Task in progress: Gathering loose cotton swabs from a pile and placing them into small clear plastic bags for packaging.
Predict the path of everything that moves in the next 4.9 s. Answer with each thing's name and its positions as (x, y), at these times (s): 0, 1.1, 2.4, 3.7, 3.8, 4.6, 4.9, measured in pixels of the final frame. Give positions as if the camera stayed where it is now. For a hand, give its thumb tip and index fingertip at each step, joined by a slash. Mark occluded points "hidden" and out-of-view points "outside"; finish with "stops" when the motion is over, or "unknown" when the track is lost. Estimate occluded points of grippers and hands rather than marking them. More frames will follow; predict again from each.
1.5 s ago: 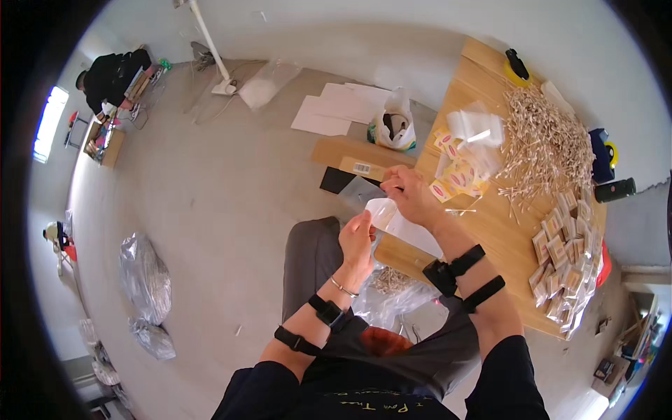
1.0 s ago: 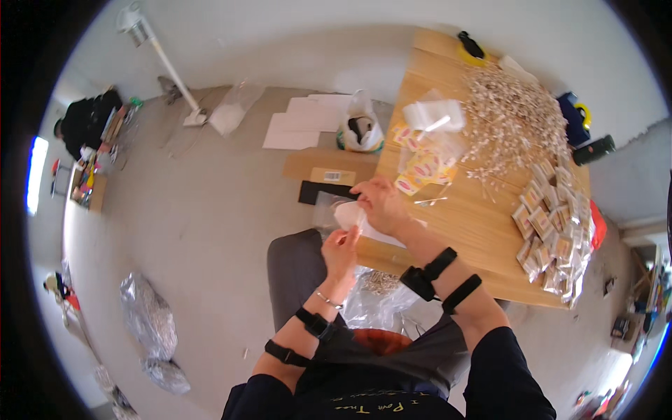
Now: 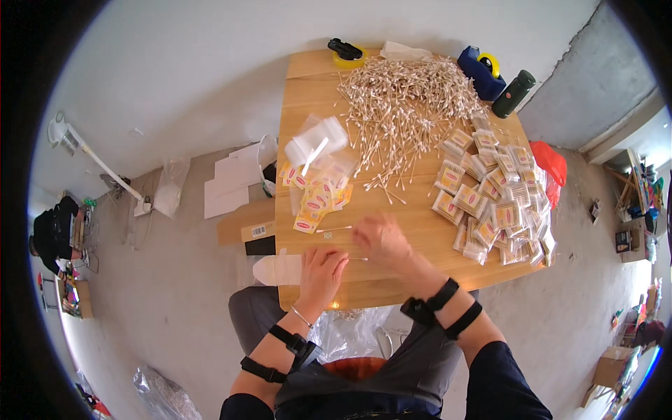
bunch of cotton swabs: hidden (364, 227) (359, 246) (345, 253) stops
left hand: (344, 262)/(342, 255) (348, 273)/(348, 268) (347, 273)/(335, 253) (323, 265)/(322, 255) (323, 264)/(322, 255) stops
right hand: (357, 240)/(356, 232) (374, 237)/(368, 231) (377, 247)/(375, 229) (346, 274)/(361, 258) (343, 274)/(358, 258) (345, 263)/(355, 254) (362, 257)/(367, 252)

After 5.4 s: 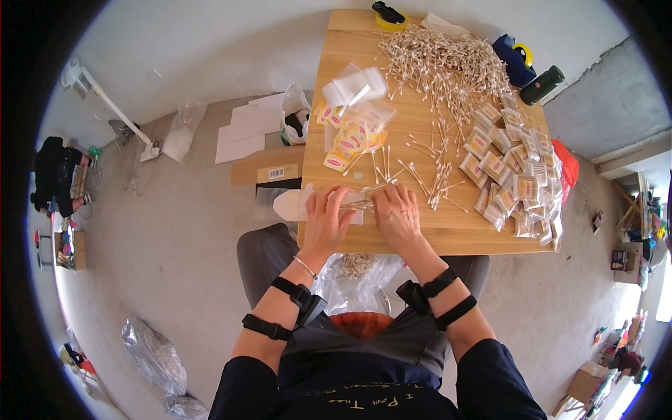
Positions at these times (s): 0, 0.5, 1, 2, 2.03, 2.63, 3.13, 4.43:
bunch of cotton swabs: (362, 201) (367, 203) (374, 208) (376, 205) (376, 205) (373, 204) (363, 203) (367, 216)
left hand: (349, 210)/(352, 194) (353, 214)/(357, 198) (352, 211)/(358, 193) (351, 211)/(358, 197) (351, 211)/(358, 197) (352, 210)/(357, 197) (352, 211)/(356, 194) (373, 252)/(374, 247)
right hand: (376, 203)/(378, 200) (375, 174)/(385, 166) (389, 194)/(388, 190) (401, 203)/(403, 198) (403, 202)/(405, 196) (398, 208)/(400, 201) (373, 208)/(374, 203) (373, 242)/(375, 238)

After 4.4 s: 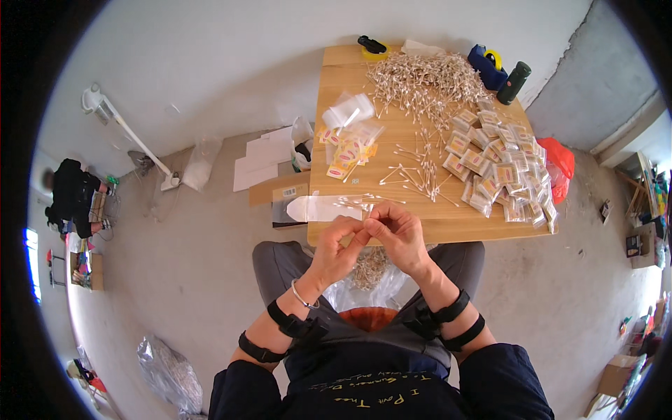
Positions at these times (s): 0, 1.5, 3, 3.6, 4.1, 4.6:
left hand: (367, 233)/(368, 229) (353, 217)/(349, 198) (329, 215)/(322, 194) (338, 209)/(332, 190) (334, 204)/(332, 187) (328, 202)/(331, 188)
right hand: (365, 223)/(367, 220) (377, 197)/(374, 194) (345, 255)/(353, 217) (362, 216)/(378, 180) (364, 212)/(360, 189) (371, 202)/(372, 179)

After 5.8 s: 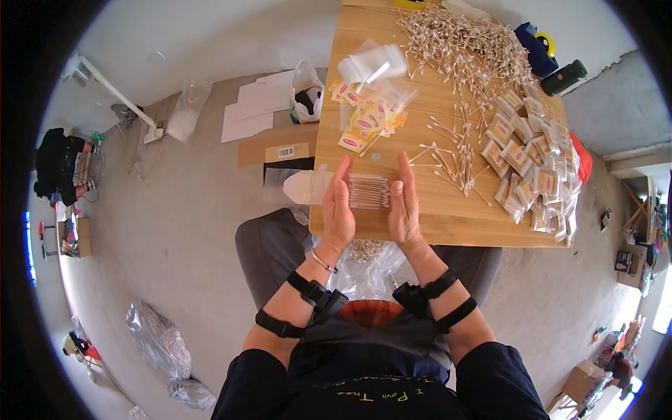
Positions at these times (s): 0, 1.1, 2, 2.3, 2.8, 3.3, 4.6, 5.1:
left hand: (337, 180)/(347, 159) (332, 181)/(340, 157) (334, 180)/(344, 157) (336, 180)/(345, 157) (336, 179)/(345, 158) (331, 177)/(344, 156) (374, 226)/(363, 201) (379, 222)/(363, 193)
right hand: (386, 186)/(400, 157) (380, 168)/(376, 146) (352, 212)/(365, 172) (357, 209)/(366, 171) (385, 176)/(381, 157) (369, 202)/(381, 169) (365, 220)/(375, 174) (365, 217)/(375, 174)

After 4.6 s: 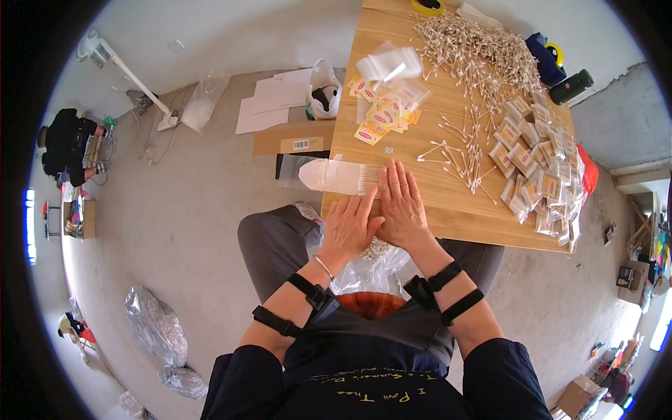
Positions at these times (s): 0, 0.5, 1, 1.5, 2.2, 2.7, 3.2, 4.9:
bunch of cotton swabs: (377, 182) (378, 180) (378, 181) (378, 181) (379, 182) (379, 182) (375, 185) (342, 180)
left hand: (383, 217)/(373, 193) (387, 213)/(374, 185) (389, 209)/(373, 179) (385, 201)/(372, 176) (374, 197)/(371, 168) (372, 196)/(369, 169) (349, 168)/(351, 149) (319, 187)/(323, 144)
right hand: (374, 212)/(386, 168) (374, 209)/(386, 168) (373, 206)/(384, 170) (369, 207)/(384, 169) (362, 217)/(385, 168) (360, 220)/(384, 174) (351, 220)/(384, 176) (343, 207)/(369, 172)

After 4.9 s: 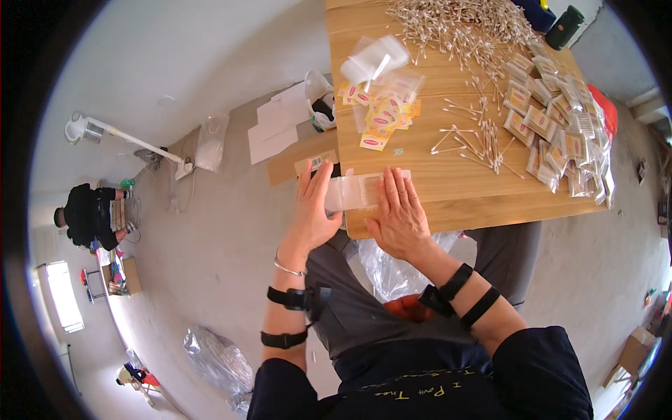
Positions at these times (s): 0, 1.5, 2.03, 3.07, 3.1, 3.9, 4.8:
small clear plastic bag: (323, 195) (336, 196) (345, 195) stops
bunch of cotton swabs: (360, 192) (338, 196) (345, 195) stops
yellow and pink label card: (374, 141) (374, 141) (374, 142) (374, 147) (374, 147) (380, 137) (359, 186)
left hand: (340, 205)/(331, 162) (326, 178)/(339, 190) (328, 180)/(336, 195) stops
right hand: (368, 219)/(385, 177) (331, 227)/(337, 180) (388, 143)/(385, 135) (377, 160)/(378, 146) (377, 159)/(381, 145) (377, 150)/(384, 138) (363, 179)/(365, 179)

